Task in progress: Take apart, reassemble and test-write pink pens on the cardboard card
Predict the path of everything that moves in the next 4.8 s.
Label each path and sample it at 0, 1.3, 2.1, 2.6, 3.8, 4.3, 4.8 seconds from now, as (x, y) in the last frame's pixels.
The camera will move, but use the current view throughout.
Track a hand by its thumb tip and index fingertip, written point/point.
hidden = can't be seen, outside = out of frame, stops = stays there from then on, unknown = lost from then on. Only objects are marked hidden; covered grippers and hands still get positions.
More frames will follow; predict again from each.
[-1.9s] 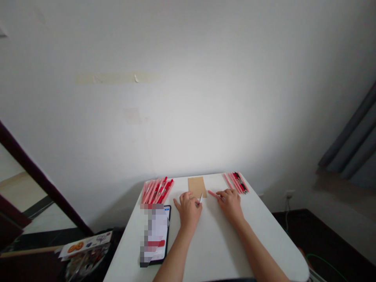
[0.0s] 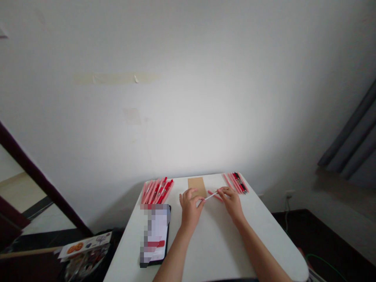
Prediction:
white pen refill: (210, 197) (219, 195) (213, 197) (209, 198) stops
left hand: (203, 201)/(205, 200) (190, 201)/(190, 199) (194, 199)/(196, 198) (197, 199)/(199, 198) (203, 203)/(205, 201) stops
right hand: (218, 190)/(216, 192) (221, 189)/(220, 188) (212, 196)/(210, 193) (211, 199)/(208, 197) (209, 201)/(205, 200) (209, 201)/(207, 199) (211, 199)/(209, 200)

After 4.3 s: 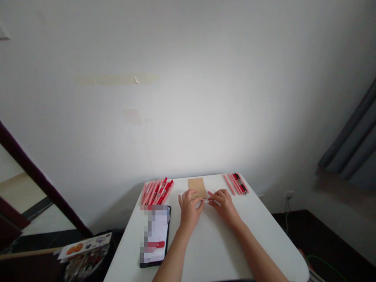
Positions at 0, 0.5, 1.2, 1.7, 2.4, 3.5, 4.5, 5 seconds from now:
pink pen tip cone: hidden hidden hidden hidden (192, 196) (199, 200) stops
left hand: (202, 202)/(204, 202) (201, 202)/(203, 201) (192, 202)/(189, 195) (188, 200)/(187, 199) (192, 198)/(194, 197) (199, 200)/(201, 200) stops

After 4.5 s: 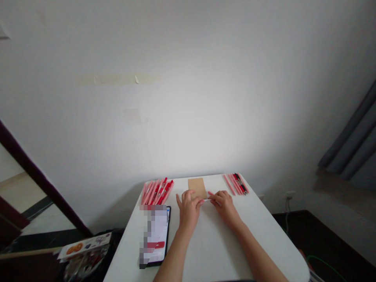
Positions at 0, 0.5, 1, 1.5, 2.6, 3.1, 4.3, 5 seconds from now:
pink pen barrel: (212, 194) (212, 194) (214, 196) (215, 199) (214, 196) (213, 197) (209, 201) (208, 200)

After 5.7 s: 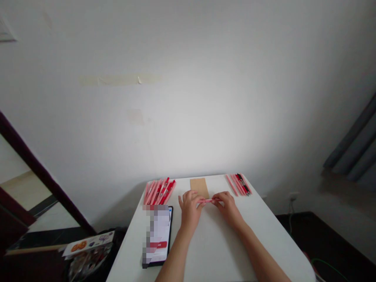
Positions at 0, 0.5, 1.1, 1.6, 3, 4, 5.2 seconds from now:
right hand: (213, 200)/(212, 201) (213, 201)/(211, 195) (212, 201)/(210, 196) (212, 200)/(211, 201) (212, 199)/(211, 200) (216, 198)/(215, 201) (220, 193)/(217, 192)

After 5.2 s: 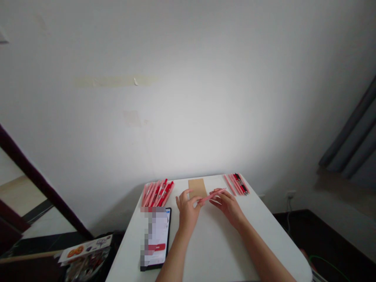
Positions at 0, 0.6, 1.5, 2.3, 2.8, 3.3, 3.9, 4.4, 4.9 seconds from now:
pink pen barrel: (212, 196) (222, 201) (222, 201) (223, 201) (224, 196) (223, 195) (222, 193) (223, 195) (219, 197)
brown cardboard card: (197, 189) (197, 189) (197, 189) (197, 189) (199, 193) (200, 194) (207, 198) (213, 205) (213, 207)
left hand: (202, 203)/(202, 199) (203, 204)/(203, 201) (203, 207)/(203, 201) (200, 206)/(198, 198) (198, 206)/(197, 199) (199, 205)/(200, 202) (202, 208)/(202, 201) (206, 213)/(202, 200) (204, 211)/(201, 200)
right hand: (218, 193)/(216, 192) (233, 185)/(226, 194) (233, 186)/(231, 197) (232, 186)/(230, 194) (228, 187)/(225, 185) unknown

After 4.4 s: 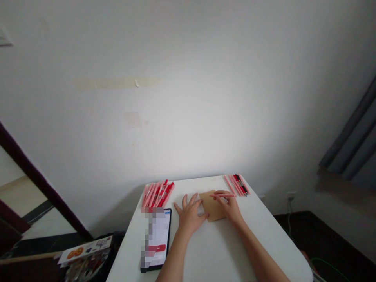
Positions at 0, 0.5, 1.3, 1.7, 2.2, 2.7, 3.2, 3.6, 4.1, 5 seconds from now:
brown cardboard card: (213, 206) (213, 208) (213, 208) (213, 208) (213, 208) (213, 208) (213, 208) (211, 205) (202, 199) (201, 193)
right hand: (216, 195)/(214, 196) (211, 200)/(210, 200) (210, 201)/(207, 202) (211, 201)/(208, 202) (212, 200)/(210, 201) (213, 198)/(211, 201) (214, 196)/(212, 198) stops

